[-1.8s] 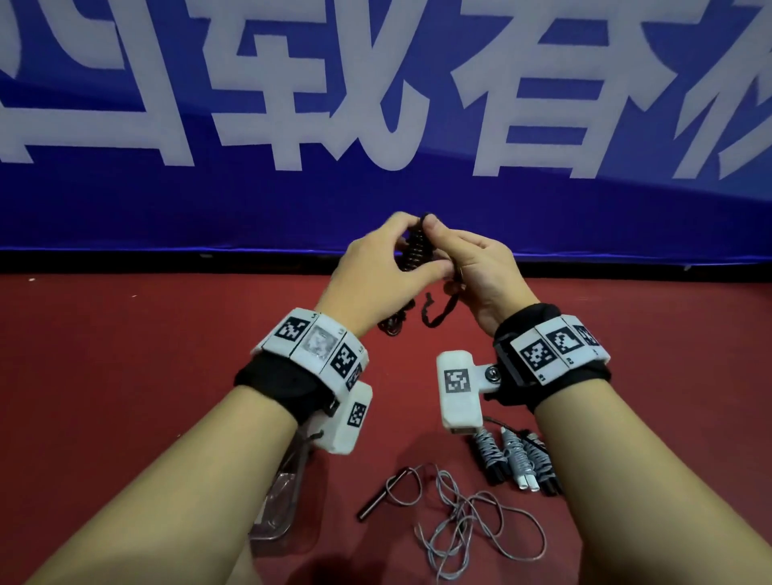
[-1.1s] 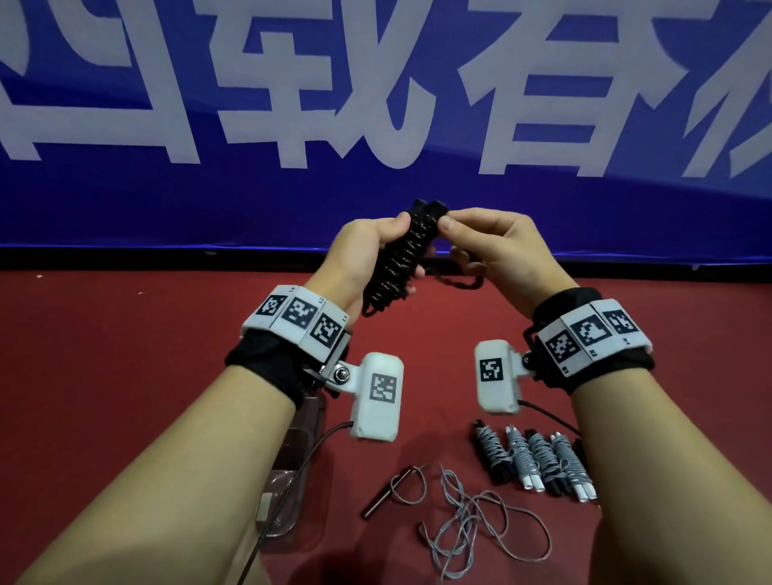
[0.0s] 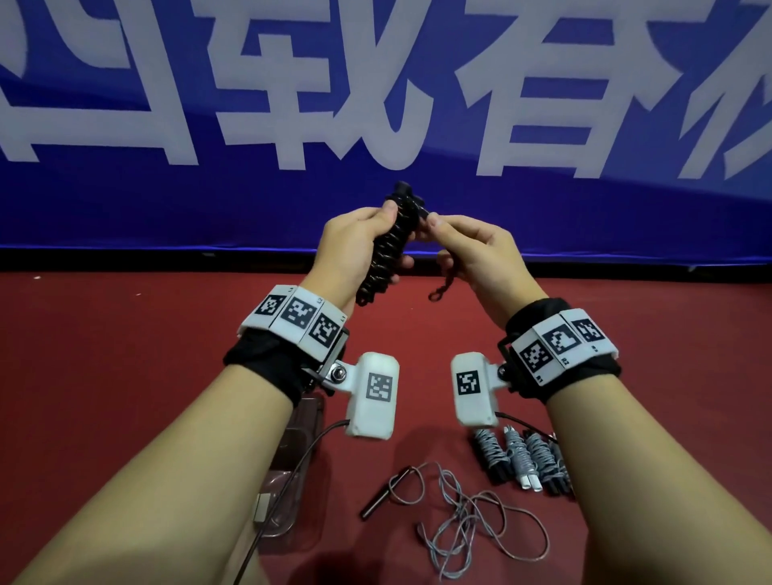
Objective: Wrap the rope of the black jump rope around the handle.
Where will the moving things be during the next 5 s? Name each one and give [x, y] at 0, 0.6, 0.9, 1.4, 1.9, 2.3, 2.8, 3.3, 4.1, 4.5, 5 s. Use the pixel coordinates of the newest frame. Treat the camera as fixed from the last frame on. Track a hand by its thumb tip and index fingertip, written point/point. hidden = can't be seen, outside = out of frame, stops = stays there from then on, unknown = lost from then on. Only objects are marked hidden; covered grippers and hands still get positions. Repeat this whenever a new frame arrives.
black jump rope: [388, 244] [399, 258] [402, 260] [402, 257] [396, 250] [400, 247] [413, 253] [408, 243] [405, 252] [407, 258] [404, 266]
left hand: [391, 206]/[412, 220] [413, 204]/[439, 241] [411, 202]/[434, 250] [417, 237]/[420, 225] [397, 224]/[425, 237] [404, 212]/[417, 232] [430, 259]/[424, 224] [408, 230]/[404, 227] [387, 231]/[394, 226] [408, 235]/[399, 229] [414, 232]/[401, 243]
right hand: [434, 220]/[422, 224] [434, 218]/[404, 223] [443, 213]/[409, 224] [429, 219]/[423, 228] [422, 235]/[412, 224] [423, 228]/[406, 223] [414, 237]/[424, 240] [431, 237]/[424, 220] [421, 238]/[425, 222] [423, 234]/[426, 235] [419, 244]/[428, 253]

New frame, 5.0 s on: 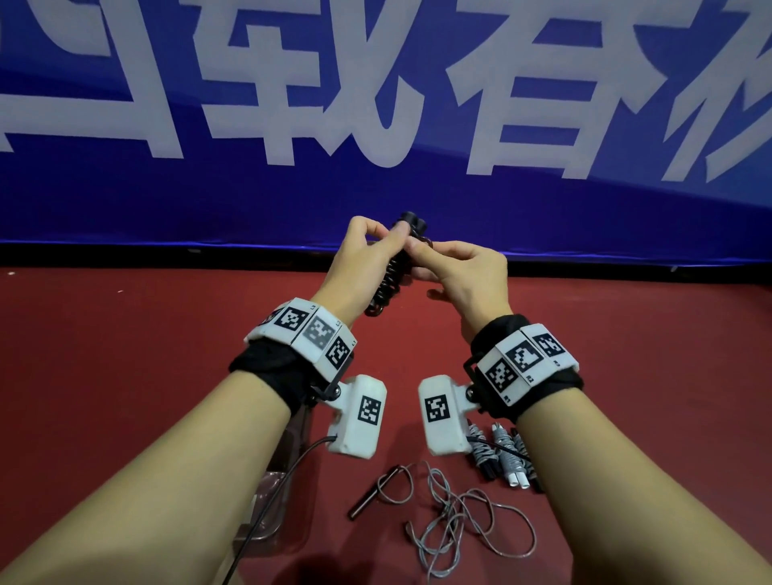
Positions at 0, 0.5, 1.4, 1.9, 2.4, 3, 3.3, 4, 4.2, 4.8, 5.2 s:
black jump rope: [394, 263] [389, 265] [389, 271] [389, 280] [377, 279] [382, 275] [384, 273] [388, 276] [387, 275] [387, 269] [385, 266]
left hand: [404, 229]/[391, 240] [399, 225]/[383, 238] [401, 240]/[395, 244] [404, 252]/[395, 250] [386, 260]/[380, 256] [389, 252]/[390, 249] [390, 265]/[392, 252] [397, 257]/[380, 253] [396, 258]/[381, 256] [382, 251]/[393, 244] [380, 235]/[369, 223]
right hand: [410, 240]/[418, 250] [412, 245]/[417, 251] [410, 248]/[413, 257] [411, 262]/[418, 275] [398, 265]/[396, 273] [402, 256]/[402, 267] [403, 261]/[410, 267] [399, 262]/[407, 268] [404, 263]/[411, 268] [403, 260]/[412, 256] [399, 244]/[410, 254]

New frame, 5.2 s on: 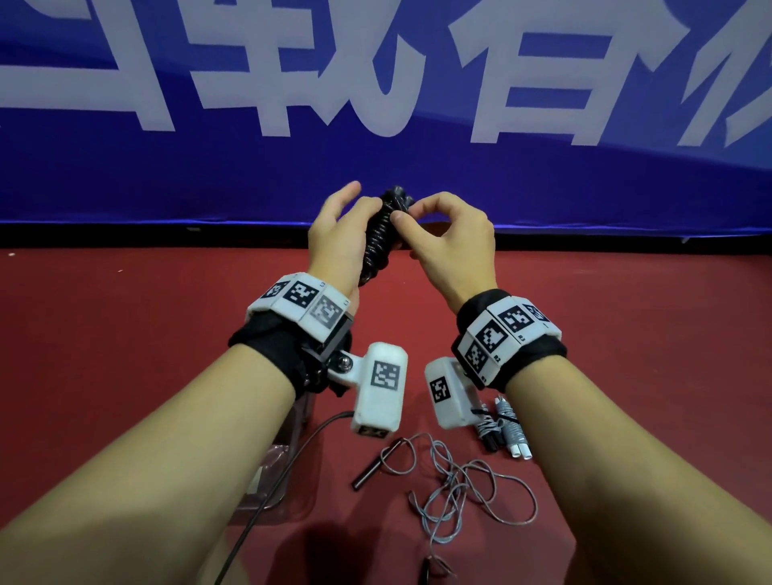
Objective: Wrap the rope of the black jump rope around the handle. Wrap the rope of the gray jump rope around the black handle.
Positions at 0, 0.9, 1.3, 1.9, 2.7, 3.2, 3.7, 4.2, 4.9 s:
black jump rope: [381, 234] [379, 245] [381, 232] [395, 234] [434, 333] [444, 390] [460, 406] [454, 420] [454, 420]
gray jump rope with black handles: [444, 481] [444, 481] [444, 481] [444, 481] [444, 481] [444, 481] [444, 481] [423, 503] [411, 483]
left hand: [376, 201]/[365, 188] [411, 217]/[390, 213] [396, 241]/[385, 234] [402, 237]/[399, 234] [400, 310]/[398, 319] [435, 388]/[430, 373] [431, 404]/[436, 402] [399, 492]/[383, 472] [392, 437]/[403, 423]
right hand: [396, 209]/[408, 220] [406, 225]/[394, 230] [410, 239]/[406, 250] [414, 231]/[408, 239] [451, 329]/[457, 329] [438, 405]/[453, 384] [459, 414]/[463, 409] [405, 528]/[414, 522] [400, 473]/[415, 453]

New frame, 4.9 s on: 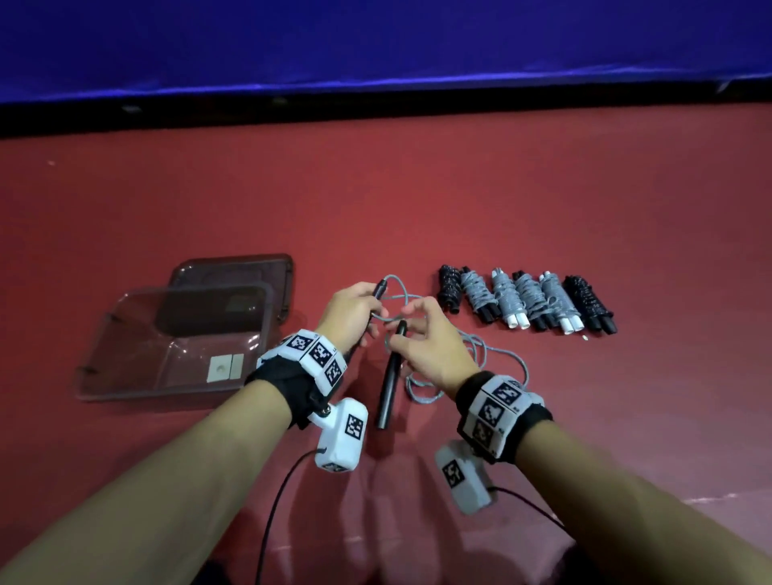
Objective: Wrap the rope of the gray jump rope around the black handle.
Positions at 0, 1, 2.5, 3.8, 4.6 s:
gray jump rope with black handles: [392, 344] [284, 141] [321, 218] [355, 261] [303, 253]
left hand: [375, 307]/[387, 292] [303, 160]/[296, 79] [360, 207]/[359, 190] [386, 235]/[372, 228] [326, 250]/[332, 240]
right hand: [384, 340]/[401, 319] [334, 161]/[342, 161] [399, 191]/[387, 151] [387, 224]/[396, 257] [378, 269]/[380, 282]

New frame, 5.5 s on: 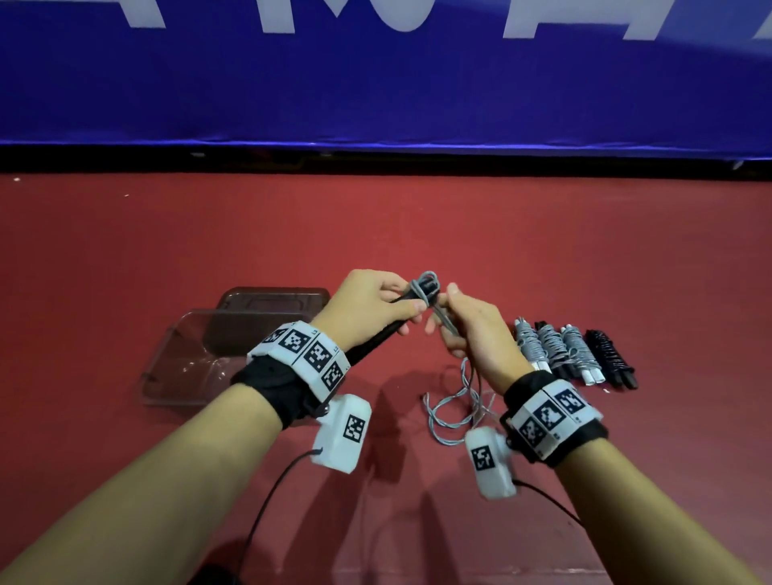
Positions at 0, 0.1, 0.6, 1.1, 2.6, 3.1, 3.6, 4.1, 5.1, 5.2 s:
gray jump rope with black handles: [404, 309] [399, 315] [412, 328] [396, 306] [411, 306] [413, 323] [369, 301] [433, 340] [427, 340] [427, 338]
left hand: [419, 308]/[418, 307] [417, 308]/[413, 307] [427, 314]/[435, 307] [404, 295]/[396, 292] [420, 317]/[419, 295] [425, 321]/[426, 292] [377, 313]/[377, 287] [429, 356]/[432, 317] [421, 354]/[408, 328] [421, 352]/[405, 323]
right hand: [443, 285]/[426, 324] [435, 282]/[424, 321] [443, 284]/[444, 314] [448, 290]/[446, 310] [428, 303]/[428, 336] [433, 298]/[435, 337] [392, 339]/[406, 361] [438, 305]/[445, 318] [434, 300]/[442, 307] [441, 302]/[447, 321]

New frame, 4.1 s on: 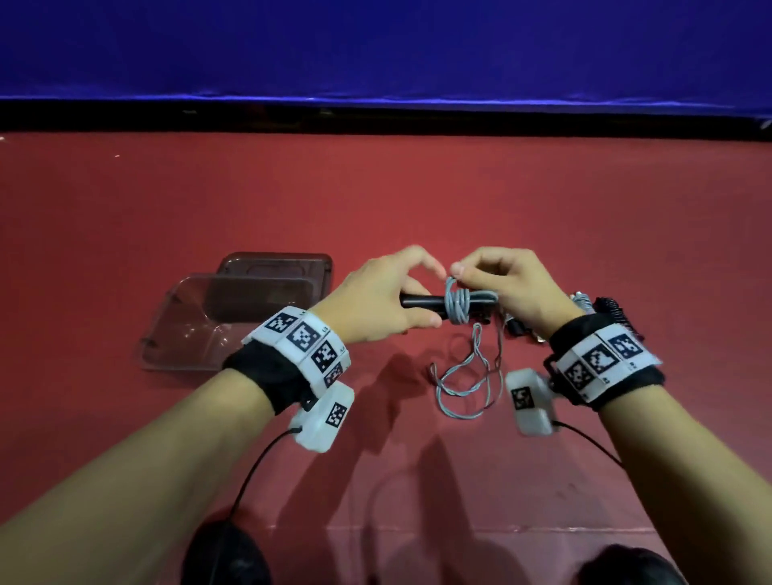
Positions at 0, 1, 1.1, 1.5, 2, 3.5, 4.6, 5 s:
gray jump rope with black handles: [444, 305] [437, 306] [437, 304] [430, 274] [414, 262] [444, 111] [457, 275] [440, 253]
left hand: [439, 322]/[443, 281] [431, 320]/[417, 292] [431, 317]/[415, 287] [430, 281]/[406, 263] [421, 270]/[404, 257] [444, 131]/[427, 112] [437, 269]/[466, 240] [432, 225]/[420, 200]
right hand: [449, 268]/[456, 283] [446, 262]/[454, 270] [453, 265]/[459, 286] [436, 278]/[432, 298] [432, 272]/[438, 287] [436, 159]/[462, 181] [459, 248]/[418, 285] [455, 237]/[444, 256]

